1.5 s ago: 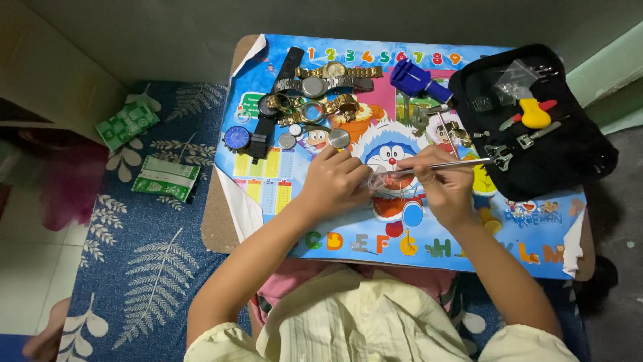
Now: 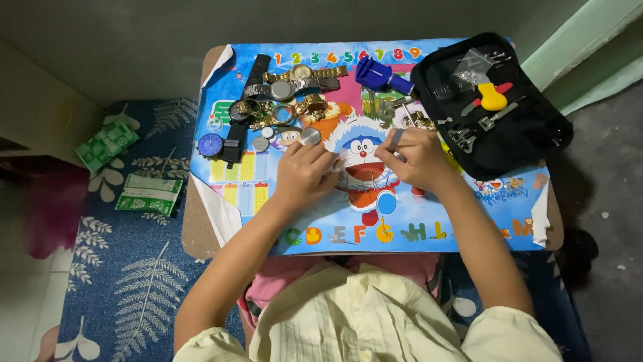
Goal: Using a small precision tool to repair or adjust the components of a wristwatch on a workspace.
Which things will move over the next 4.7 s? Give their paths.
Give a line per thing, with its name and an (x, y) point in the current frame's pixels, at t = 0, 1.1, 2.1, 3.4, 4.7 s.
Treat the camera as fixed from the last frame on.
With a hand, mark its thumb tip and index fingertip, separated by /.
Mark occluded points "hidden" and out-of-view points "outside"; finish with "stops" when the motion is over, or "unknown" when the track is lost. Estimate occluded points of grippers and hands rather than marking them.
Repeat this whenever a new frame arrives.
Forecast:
metal tweezers: (394, 142) (412, 140) (391, 139) (402, 139) (373, 152)
small clear plastic parts container: (338, 164) (350, 182) (332, 165) (340, 171) (342, 169)
left hand: (338, 163)/(337, 160) (353, 183)/(345, 176) (346, 168)/(335, 159) (350, 178)/(341, 164) (352, 174)/(342, 162)
right hand: (376, 147)/(384, 158) (396, 145)/(373, 156) (371, 147)/(390, 159) (394, 136)/(371, 155) (359, 155)/(385, 174)

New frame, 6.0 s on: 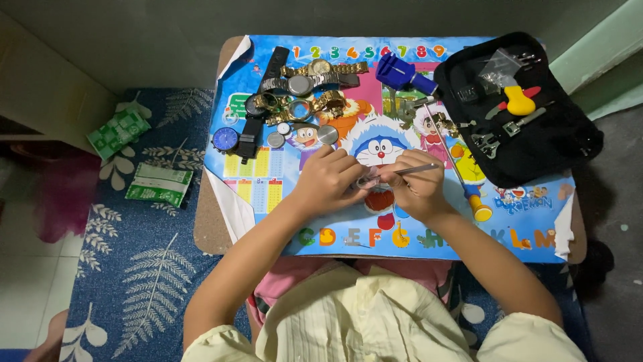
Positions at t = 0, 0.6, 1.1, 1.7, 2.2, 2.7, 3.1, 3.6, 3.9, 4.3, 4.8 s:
metal tweezers: (404, 172) (402, 173) (411, 168) (401, 153) (400, 146) (426, 166) (424, 182) (416, 158) (413, 148) (432, 160) (427, 163)
left hand: (376, 187)/(366, 171) (372, 184)/(364, 179) (369, 186)/(369, 182) (363, 182)/(363, 179) (370, 188)/(365, 181) (371, 184)/(360, 175) (373, 182)/(360, 171) (372, 181)/(360, 168) (372, 180)/(360, 170) (372, 180)/(361, 170) (358, 173)/(356, 170)
right hand: (379, 173)/(377, 175) (377, 176)/(381, 181) (386, 164)/(400, 182) (382, 154)/(406, 176) (381, 147)/(403, 172) (399, 159)/(403, 158) (389, 178)/(400, 173) (397, 154)/(423, 171) (396, 151)/(421, 168) (402, 157)/(395, 159) (398, 162)/(395, 168)

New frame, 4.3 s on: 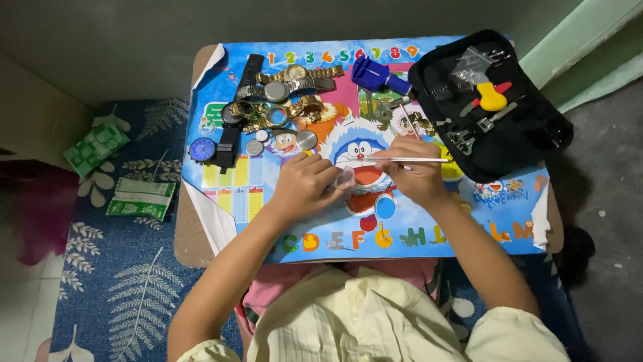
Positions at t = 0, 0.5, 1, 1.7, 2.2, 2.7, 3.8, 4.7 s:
metal tweezers: (404, 160) (400, 163) (379, 177) (375, 178) (368, 191) (371, 185) stops
small clear plastic parts container: (345, 179) (337, 178) (337, 178) (335, 172) (327, 167) (332, 170) stops
left hand: (350, 183)/(339, 174) (336, 177)/(334, 174) (328, 169)/(326, 176) (329, 170)/(328, 170) (320, 150)/(327, 155) (323, 162)/(323, 165) (325, 167)/(321, 169) (332, 166)/(323, 168)
right hand: (374, 159)/(369, 161) (372, 164)/(370, 170) (354, 173)/(374, 184) (349, 179)/(374, 188) (348, 181)/(376, 196) (348, 178)/(372, 191) (348, 175)/(368, 189) (346, 172)/(370, 186)

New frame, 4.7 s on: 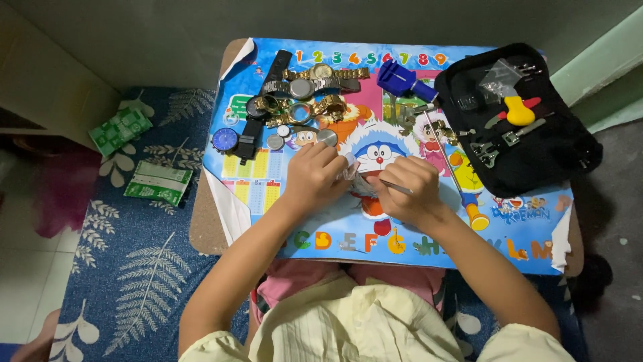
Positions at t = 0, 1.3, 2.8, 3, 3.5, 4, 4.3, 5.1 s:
metal tweezers: (390, 185) (402, 194) (421, 181) (427, 159) (415, 159) (411, 170) (409, 188) (396, 219)
small clear plastic parts container: (350, 171) (356, 181) (359, 177) (361, 183) (368, 199) (368, 190) (366, 188) (364, 179)
left hand: (353, 165)/(343, 166) (353, 174)/(350, 172) (360, 170)/(356, 166) (364, 173)/(360, 172) (374, 197)/(367, 186) (377, 201)/(368, 181) (376, 194)/(363, 174) (374, 184)/(362, 167)
right hand: (367, 173)/(390, 189) (375, 184)/(398, 197) (398, 162)/(404, 193) (403, 157)/(412, 191) (392, 165)/(403, 196) (395, 158)/(407, 195) (394, 167)/(403, 200) (376, 191)/(396, 205)

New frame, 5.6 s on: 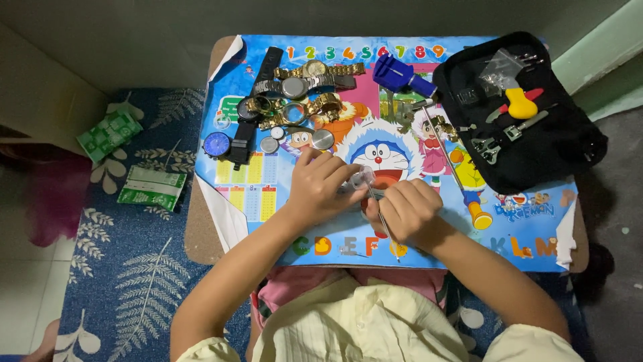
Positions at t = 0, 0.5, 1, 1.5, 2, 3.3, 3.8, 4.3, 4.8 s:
metal tweezers: (385, 226) (388, 223) (390, 223) (419, 181) (396, 195) (390, 191) (386, 191) (408, 178) (464, 134)
small clear plastic parts container: (362, 179) (363, 180) (362, 177) (357, 172) (338, 159) stops
left hand: (370, 186)/(359, 167) (373, 184)/(362, 168) (369, 178)/(361, 165) (368, 178)/(351, 169) (352, 160)/(337, 159) (355, 161)/(340, 152) stops
right hand: (369, 198)/(389, 209) (371, 196)/(392, 210) (371, 197)/(395, 210) (391, 162)/(411, 186) (371, 184)/(393, 196) (370, 178)/(391, 194) (366, 177)/(388, 195) (393, 157)/(407, 183) (447, 126)/(448, 154)

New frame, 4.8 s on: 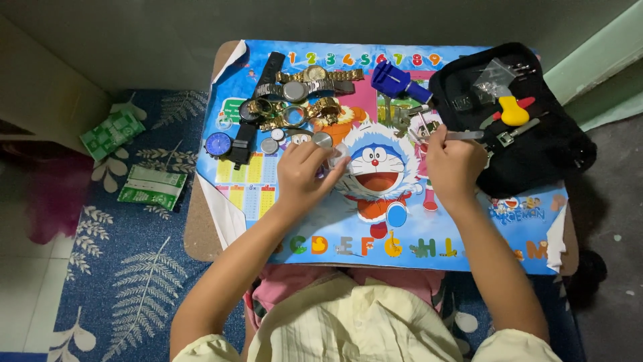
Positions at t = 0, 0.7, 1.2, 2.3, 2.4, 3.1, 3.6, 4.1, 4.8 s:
metal tweezers: (457, 136) (432, 152) (379, 181) (380, 179) (380, 181) (380, 189) (381, 193) (379, 195) (430, 182)
small clear plastic parts container: (338, 155) (336, 152) (323, 150) (325, 144) (325, 143) (337, 156) (335, 155) (337, 156) (333, 160)
left hand: (349, 157)/(337, 152) (343, 152)/(332, 147) (329, 154)/(316, 154) (332, 145)/(317, 144) (334, 145)/(319, 143) (345, 162)/(333, 151) (344, 159)/(330, 147) (347, 164)/(332, 148) (344, 163)/(338, 151)
right hand: (441, 128)/(442, 155) (409, 147)/(396, 142) (358, 186)/(359, 182) (354, 178)/(375, 191) (356, 178)/(378, 191) (357, 181)/(379, 195) (358, 183)/(380, 197) (359, 179)/(375, 196) (401, 158)/(394, 186)

